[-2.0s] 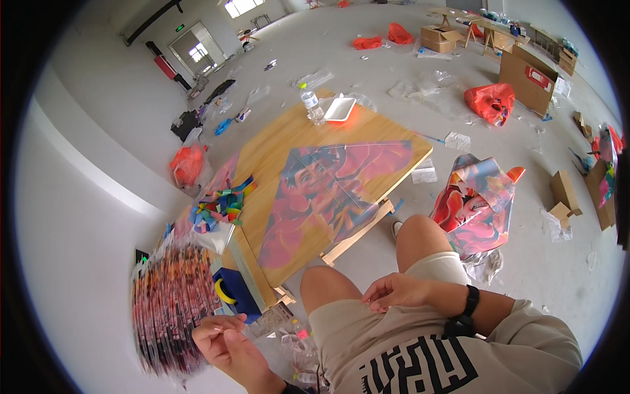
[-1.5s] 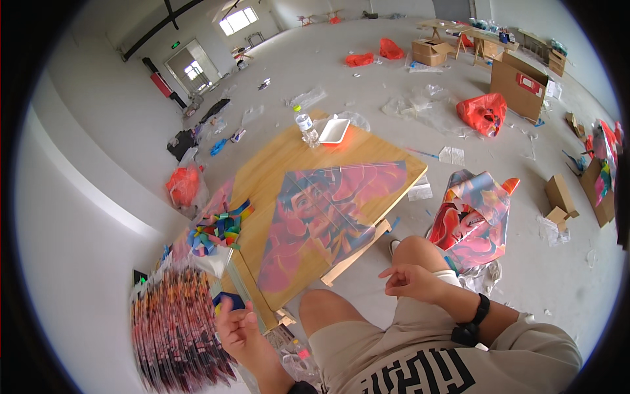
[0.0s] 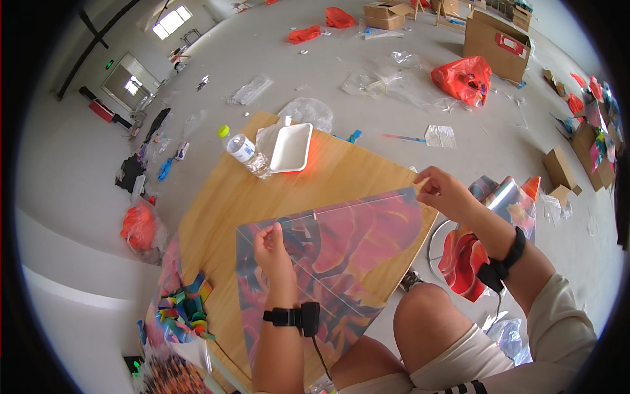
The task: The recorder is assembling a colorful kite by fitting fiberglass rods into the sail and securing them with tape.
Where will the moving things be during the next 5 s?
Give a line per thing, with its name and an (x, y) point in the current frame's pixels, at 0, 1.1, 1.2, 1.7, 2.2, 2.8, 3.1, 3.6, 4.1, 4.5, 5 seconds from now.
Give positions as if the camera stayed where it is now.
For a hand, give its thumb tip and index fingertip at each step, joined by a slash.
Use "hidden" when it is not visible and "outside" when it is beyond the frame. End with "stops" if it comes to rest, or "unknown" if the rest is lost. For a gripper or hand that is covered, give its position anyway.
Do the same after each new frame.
left hand: (276, 225)/(274, 229) (276, 223)/(273, 226) (277, 221)/(273, 224) (280, 220)/(276, 223) (282, 221)/(277, 224) (281, 222)/(268, 218) (272, 221)/(267, 215) (320, 234)/(310, 212) (322, 233)/(310, 212) (322, 233)/(310, 211) (299, 246)/(270, 222)
right hand: (421, 197)/(420, 183) (399, 194)/(398, 183) (399, 192)/(398, 181) (401, 192)/(401, 183) (400, 194)/(401, 185) (405, 196)/(409, 189) (404, 197)/(410, 191) (384, 199)/(384, 189) (332, 235)/(322, 211) (386, 218)/(372, 205) (446, 265)/(438, 255)

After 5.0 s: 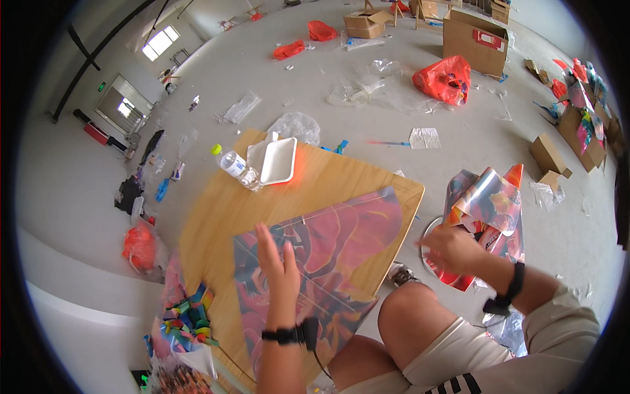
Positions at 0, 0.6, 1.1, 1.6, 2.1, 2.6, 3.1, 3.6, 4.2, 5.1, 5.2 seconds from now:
short clear tape piece: hidden hidden hidden outside outside outside outside (390, 365) (391, 219) (380, 199) (381, 199)
left hand: (289, 245)/(262, 226) outside outside outside outside outside outside (380, 365)/(371, 361) (382, 223)/(377, 225) (376, 201)/(361, 192) (377, 201)/(361, 192)
right hand: (429, 256)/(421, 247) (411, 360)/(401, 360) (411, 349)/(405, 348) (417, 344)/(410, 343) (415, 347)/(409, 344) outside outside (400, 366)/(403, 357) (400, 217)/(409, 214) (389, 200)/(394, 201) (389, 199)/(394, 201)

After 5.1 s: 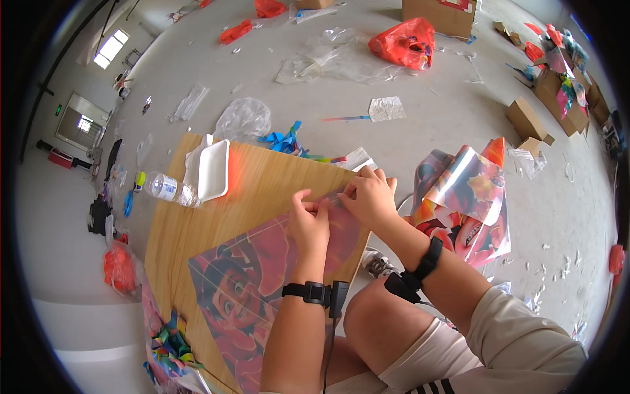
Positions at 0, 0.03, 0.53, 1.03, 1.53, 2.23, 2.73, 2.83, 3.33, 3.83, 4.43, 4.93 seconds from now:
left hand: (328, 201)/(309, 193) (328, 201)/(309, 192) (326, 197)/(308, 189) (326, 198)/(310, 193) (327, 219)/(324, 196) (307, 320)/(296, 299) (345, 385)/(331, 376) (344, 393)/(326, 386) outside outside outside outside
right hand: (344, 198)/(350, 199) (343, 198)/(350, 199) (342, 193)/(350, 193) (343, 193)/(350, 192) (341, 225)/(333, 197) (404, 274)/(396, 264) (398, 368)/(390, 366) (400, 365)/(395, 363) (389, 366)/(385, 363) (371, 369)/(365, 366) (378, 366)/(374, 364) (381, 366)/(377, 364)

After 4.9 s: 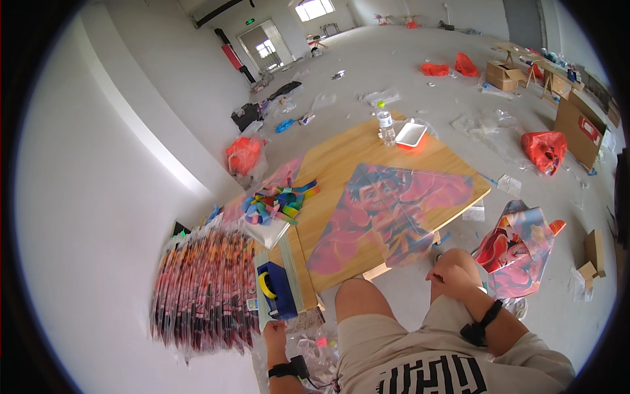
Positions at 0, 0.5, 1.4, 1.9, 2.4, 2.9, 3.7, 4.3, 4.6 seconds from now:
short clear tape piece: (277, 319) (305, 312) (418, 270) (431, 242) (437, 203) (419, 175) (410, 179) stops
left hand: (283, 321)/(282, 325) (314, 321)/(314, 323) (409, 269)/(402, 265) (424, 251)/(419, 250) (432, 210)/(428, 209) (417, 181)/(408, 177) (409, 182)/(400, 180) stops
right hand: (434, 279)/(430, 279) (433, 282)/(431, 280) (427, 272)/(427, 263) (445, 238)/(446, 224) (446, 199)/(447, 193) (426, 169)/(427, 160) (414, 175)/(417, 170) stops

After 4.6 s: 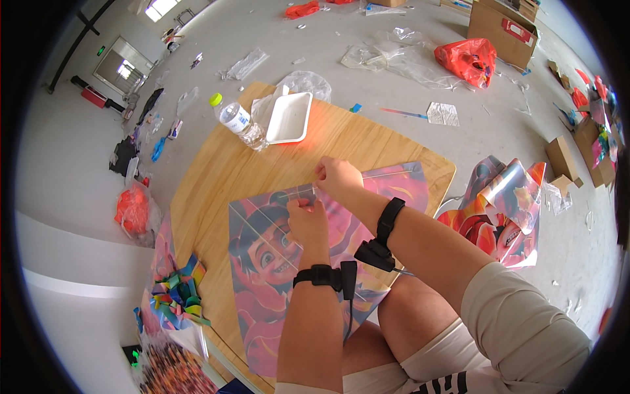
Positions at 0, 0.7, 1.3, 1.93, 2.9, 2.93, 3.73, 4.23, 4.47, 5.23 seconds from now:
short clear tape piece: hidden hidden hidden hidden hidden hidden outside outside (351, 393) hidden
left hand: (318, 200)/(303, 203) (296, 272)/(294, 266) outside outside outside outside outside outside outside/(354, 393) (383, 339)/(377, 334)
right hand: (318, 186)/(321, 173) (331, 224)/(319, 191) (383, 334)/(362, 321) (409, 342)/(399, 349) (414, 321)/(408, 330) (413, 323)/(407, 332) (407, 329)/(399, 335) (397, 339)/(390, 344) (382, 346)/(375, 351) (372, 329)/(371, 322)

